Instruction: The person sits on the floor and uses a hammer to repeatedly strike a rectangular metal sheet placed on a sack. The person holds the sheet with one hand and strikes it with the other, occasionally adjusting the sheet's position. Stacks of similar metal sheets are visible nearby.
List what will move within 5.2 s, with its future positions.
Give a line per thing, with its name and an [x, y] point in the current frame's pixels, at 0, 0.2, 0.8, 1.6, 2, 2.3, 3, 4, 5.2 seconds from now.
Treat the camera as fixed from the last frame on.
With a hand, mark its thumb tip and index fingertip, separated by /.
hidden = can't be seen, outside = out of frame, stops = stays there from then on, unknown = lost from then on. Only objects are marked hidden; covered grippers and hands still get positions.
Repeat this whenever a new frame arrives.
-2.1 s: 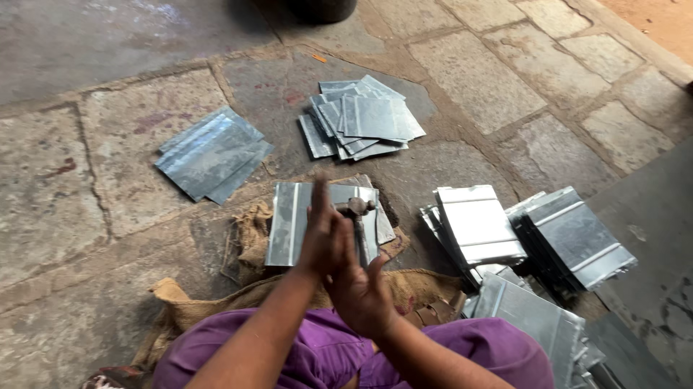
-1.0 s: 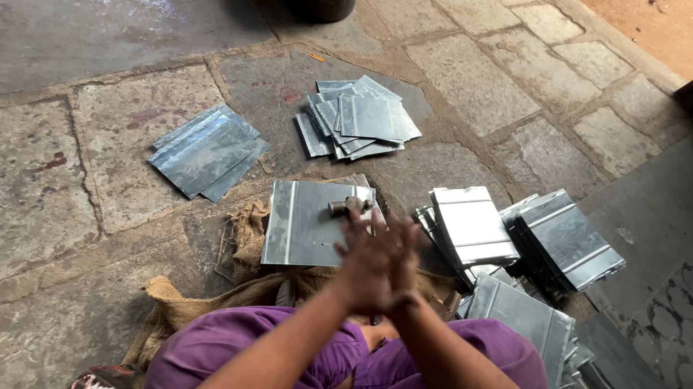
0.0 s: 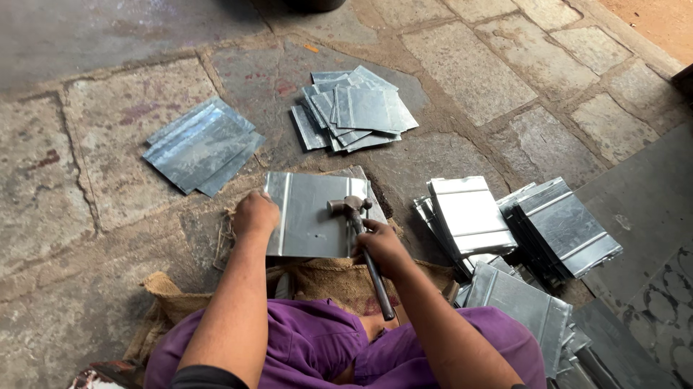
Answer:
ball-peen hammer: [360, 231] [362, 232] [461, 184] [403, 198] [485, 209] [454, 183] [521, 178] [396, 224] [447, 202]
ribbed metal sheet with a small hole: [313, 215] [309, 214] [296, 206] [315, 209] [322, 212] [320, 211] [314, 208] [304, 213] [300, 212]
left hand: [266, 196]/[260, 203] [256, 190]/[254, 195] [273, 188]/[245, 183] [274, 188]/[251, 189] [274, 193]/[255, 194] [272, 191]/[250, 190] [273, 192]/[246, 194] stops
right hand: [356, 238]/[358, 223] [361, 233]/[359, 224] [432, 211]/[436, 205] [394, 211]/[398, 196] [441, 216]/[440, 205] [428, 209]/[424, 206] [477, 227]/[484, 207] [388, 241]/[393, 220] [434, 227]/[424, 231]

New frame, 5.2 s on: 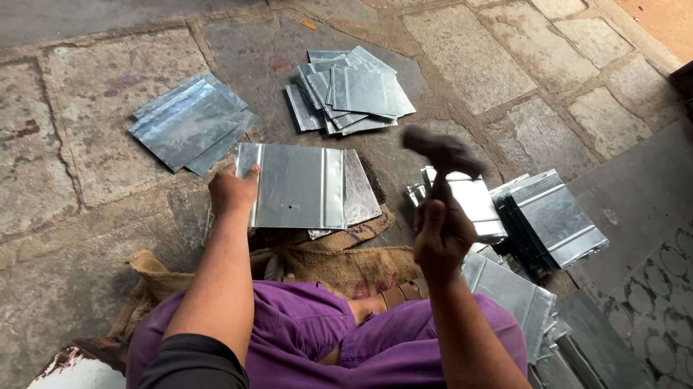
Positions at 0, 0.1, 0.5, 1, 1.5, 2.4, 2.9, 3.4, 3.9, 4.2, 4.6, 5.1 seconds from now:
ball-peen hammer: [441, 176] [448, 183] [399, 177] [410, 172] [378, 177] [369, 177] [365, 196] [372, 205] [424, 194] [417, 188] [378, 201] [384, 204]
ribbed metal sheet with a small hole: [290, 187] [291, 190] [293, 191] [289, 193] [291, 195] [293, 202] [279, 183] [278, 184] [314, 182] [303, 184] [291, 180] [288, 177]
left hand: [259, 168]/[241, 175] [260, 168]/[242, 175] [260, 171]/[235, 172] [255, 171]/[238, 180] [257, 174]/[244, 183] [252, 179]/[239, 182] [224, 173]/[221, 176] [227, 172]/[226, 183] [262, 183]/[272, 180] [245, 185]/[233, 193] [253, 173]/[236, 181] [264, 173]/[231, 175]
right hand: [429, 206]/[419, 210] [436, 209]/[426, 206] [400, 202]/[409, 181] [403, 196]/[406, 177] [383, 193]/[385, 176] [372, 188]/[369, 184] [371, 213]/[367, 204] [380, 220]/[382, 211] [421, 198]/[416, 197] [408, 199]/[413, 196] [378, 217]/[384, 199] [381, 220]/[384, 200]

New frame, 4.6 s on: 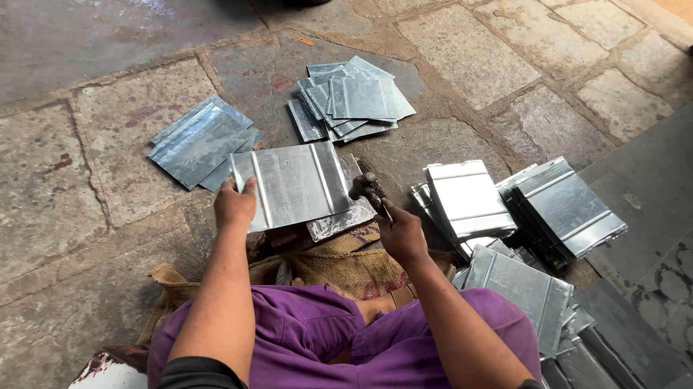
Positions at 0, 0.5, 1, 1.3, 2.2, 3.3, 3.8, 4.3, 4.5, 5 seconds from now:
ball-peen hammer: [375, 199] [376, 200] [369, 212] [407, 191] [404, 178] [417, 194] [425, 193] [412, 191] [364, 202] [366, 197]
left hand: [254, 182]/[240, 191] [264, 181]/[234, 187] [266, 182]/[231, 183] [265, 183]/[241, 190] [266, 182]/[243, 186] [267, 183]/[244, 181] stops
right hand: [375, 215]/[381, 196] [375, 216]/[375, 196] [373, 228]/[376, 218] [397, 212]/[404, 191] [399, 204]/[408, 187] [404, 207]/[414, 187] [408, 205]/[414, 188] [405, 207]/[404, 192] [368, 217]/[369, 199] [367, 214]/[370, 199]

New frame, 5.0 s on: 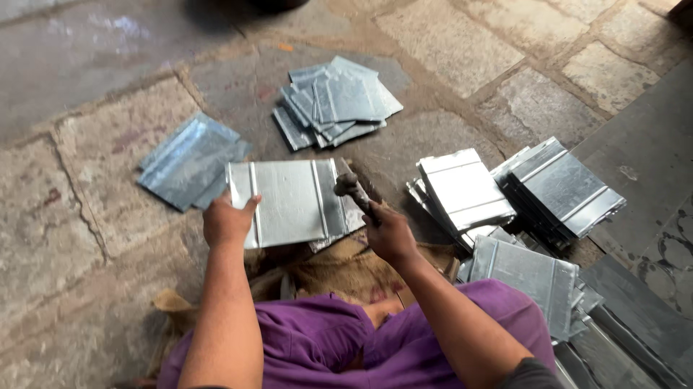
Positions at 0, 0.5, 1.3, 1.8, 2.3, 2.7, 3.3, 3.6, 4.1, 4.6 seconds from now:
ball-peen hammer: [361, 198] [360, 199] [402, 172] [414, 168] [409, 171] [378, 162] [400, 157] [360, 184] [361, 179] [367, 188]
ribbed metal sheet with a small hole: [286, 202] [287, 205] [285, 212] [287, 213] stops
left hand: [262, 199]/[240, 197] [263, 203]/[240, 204] [260, 207]/[236, 206] [262, 208]/[231, 205] [267, 207]/[235, 204] [267, 210]/[241, 208] [266, 207]/[240, 208] [266, 208]/[242, 206] [264, 208]/[239, 210] [265, 209]/[239, 213]
right hand: [363, 215]/[365, 200] [365, 221]/[365, 210] [392, 200]/[397, 187] [403, 192]/[403, 175] [398, 194]/[405, 176] [380, 195]/[385, 177] [394, 189]/[407, 170] [363, 199]/[363, 184] [364, 194]/[363, 187] [371, 209]/[372, 194]

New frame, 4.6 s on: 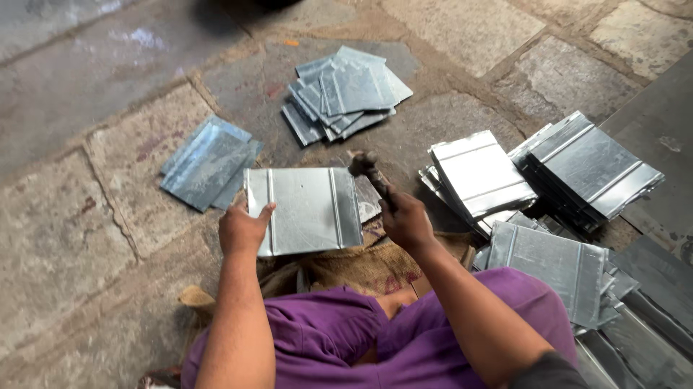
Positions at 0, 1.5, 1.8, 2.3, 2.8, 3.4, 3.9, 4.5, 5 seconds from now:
ball-peen hammer: [376, 178] [377, 170] [606, 97] [474, 60] [393, 142] [401, 142] [373, 182] [358, 196] [437, 193]
ribbed metal sheet with a small hole: [302, 211] [320, 214] [321, 211] [317, 210] [318, 211] [322, 208] stops
left hand: [277, 205]/[253, 210] [297, 201]/[261, 183] [296, 201]/[263, 182] [295, 202]/[262, 186] [294, 197]/[265, 186] [299, 198]/[267, 190] [293, 191]/[265, 192] [292, 193]/[264, 198] [295, 195]/[265, 200]
right hand: [380, 200]/[381, 184] [387, 193]/[387, 178] [478, 138]/[476, 134] [457, 140]/[457, 130] [398, 177]/[399, 182] [407, 183]/[406, 185] [382, 206]/[383, 191] [371, 207]/[372, 201] [382, 210]/[384, 193]

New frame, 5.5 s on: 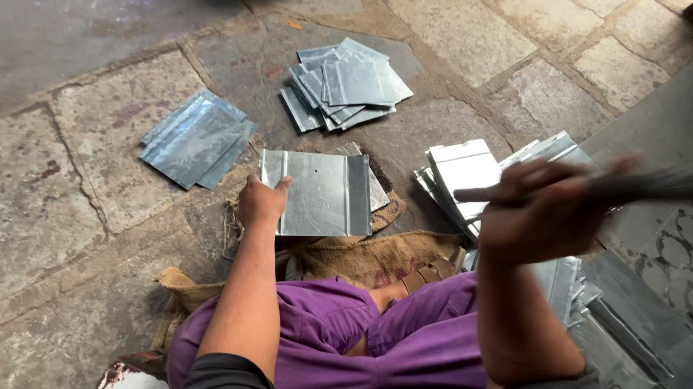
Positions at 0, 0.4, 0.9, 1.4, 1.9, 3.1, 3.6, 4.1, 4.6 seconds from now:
ball-peen hammer: [617, 188] [409, 135] [374, 170] [365, 199] [556, 206] [610, 222] [546, 128] [396, 164] [363, 207]
ribbed metal sheet with a small hole: [314, 193] [309, 188] [310, 190] [311, 186] [310, 183] [308, 185] [305, 185] [301, 181] [302, 179]
left hand: [290, 177]/[251, 176] [286, 174]/[251, 178] [285, 173]/[251, 173] [283, 176]/[254, 180] [280, 174]/[254, 177] [274, 175]/[253, 180] [268, 175]/[246, 180] [263, 172]/[245, 179] [262, 172]/[245, 178]
right hand: [476, 179]/[475, 169] [416, 184]/[413, 180] [383, 200]/[390, 189] [385, 216]/[383, 210] [437, 209]/[441, 192] [487, 210]/[493, 194] [471, 200]/[478, 190] [405, 204]/[408, 208] [379, 231]/[375, 214]

